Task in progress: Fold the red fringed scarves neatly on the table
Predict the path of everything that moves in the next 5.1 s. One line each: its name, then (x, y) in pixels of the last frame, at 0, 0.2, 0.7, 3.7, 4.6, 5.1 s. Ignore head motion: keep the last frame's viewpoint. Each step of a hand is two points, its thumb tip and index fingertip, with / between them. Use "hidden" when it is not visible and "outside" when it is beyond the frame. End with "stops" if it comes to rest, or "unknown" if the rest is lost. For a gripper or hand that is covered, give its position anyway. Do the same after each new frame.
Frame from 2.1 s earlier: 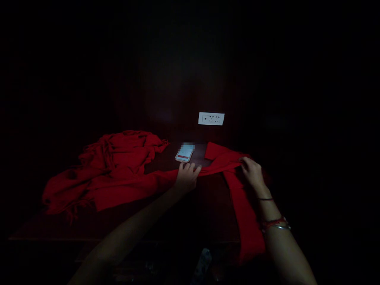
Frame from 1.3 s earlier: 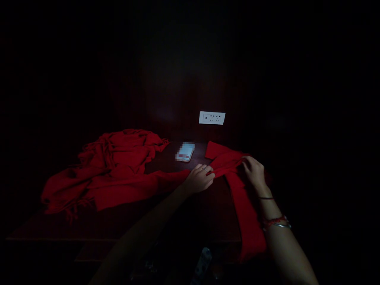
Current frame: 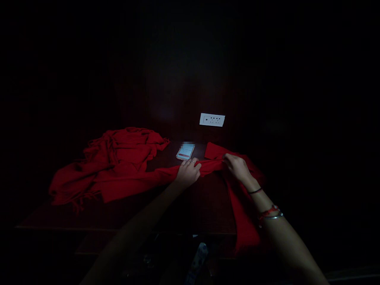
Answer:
red fringed scarf: (190, 170) (190, 168) (185, 166) (177, 183) (174, 196) (174, 174)
left hand: (197, 171)/(198, 168) (187, 172)/(187, 171) (154, 165)/(163, 160) (144, 166)/(149, 164) (146, 182)/(148, 176) (136, 159)/(134, 158)
right hand: (224, 161)/(222, 160) (227, 156)/(224, 156) (234, 153)/(234, 154) (212, 152)/(209, 152) (205, 173)/(201, 170) (210, 161)/(210, 160)

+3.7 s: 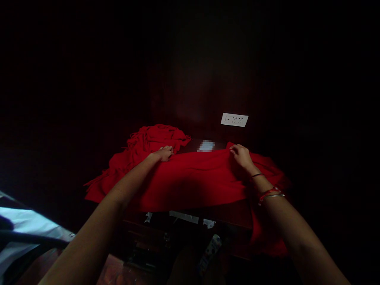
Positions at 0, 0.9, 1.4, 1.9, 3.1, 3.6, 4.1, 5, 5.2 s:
red fringed scarf: (196, 176) (194, 186) (195, 167) (197, 175) (204, 173) (208, 163) (202, 165) (206, 168) (207, 168)
left hand: (169, 158)/(173, 157) (171, 170)/(172, 166) (165, 151)/(163, 149) (159, 162)/(162, 158) (231, 159)/(232, 161) (204, 141)/(200, 143) (174, 138)/(172, 138) (214, 171)/(211, 161) (212, 173)/(210, 164)
right hand: (232, 151)/(228, 151) (223, 170)/(219, 167) (229, 159)/(229, 158) (238, 161)/(233, 159) (253, 147)/(252, 146) (247, 159)/(245, 157) (232, 165)/(227, 158) (221, 176)/(221, 165) (218, 177)/(219, 168)

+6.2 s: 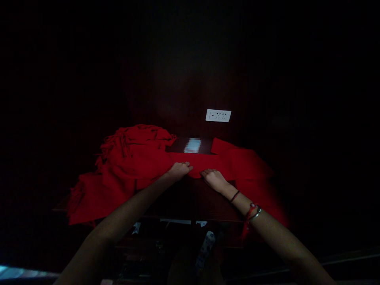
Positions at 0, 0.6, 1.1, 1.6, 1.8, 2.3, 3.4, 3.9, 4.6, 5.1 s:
red fringed scarf: (194, 165) (193, 160) (190, 158) (190, 158) (191, 157) (190, 158) (192, 163) (192, 163) (190, 166) (189, 165)
left hand: (185, 170)/(191, 170) (179, 162)/(180, 162) (178, 162)/(180, 161) (179, 160)/(181, 157) (174, 160)/(177, 156) (185, 163)/(185, 159) (190, 165)/(189, 161) (167, 158)/(171, 151) (190, 183)/(195, 172) (202, 161)/(205, 161)
right hand: (204, 178)/(202, 176) (224, 164)/(220, 163) (209, 161)/(205, 157) (204, 163)/(199, 160) (218, 159)/(213, 153) (202, 162)/(196, 159) (207, 161)/(202, 159) (224, 155)/(219, 152) stops

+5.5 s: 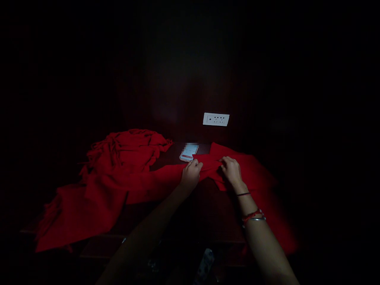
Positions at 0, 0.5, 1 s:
right hand: (224, 164)/(219, 162) (213, 166)/(212, 166) (215, 165)/(212, 164)

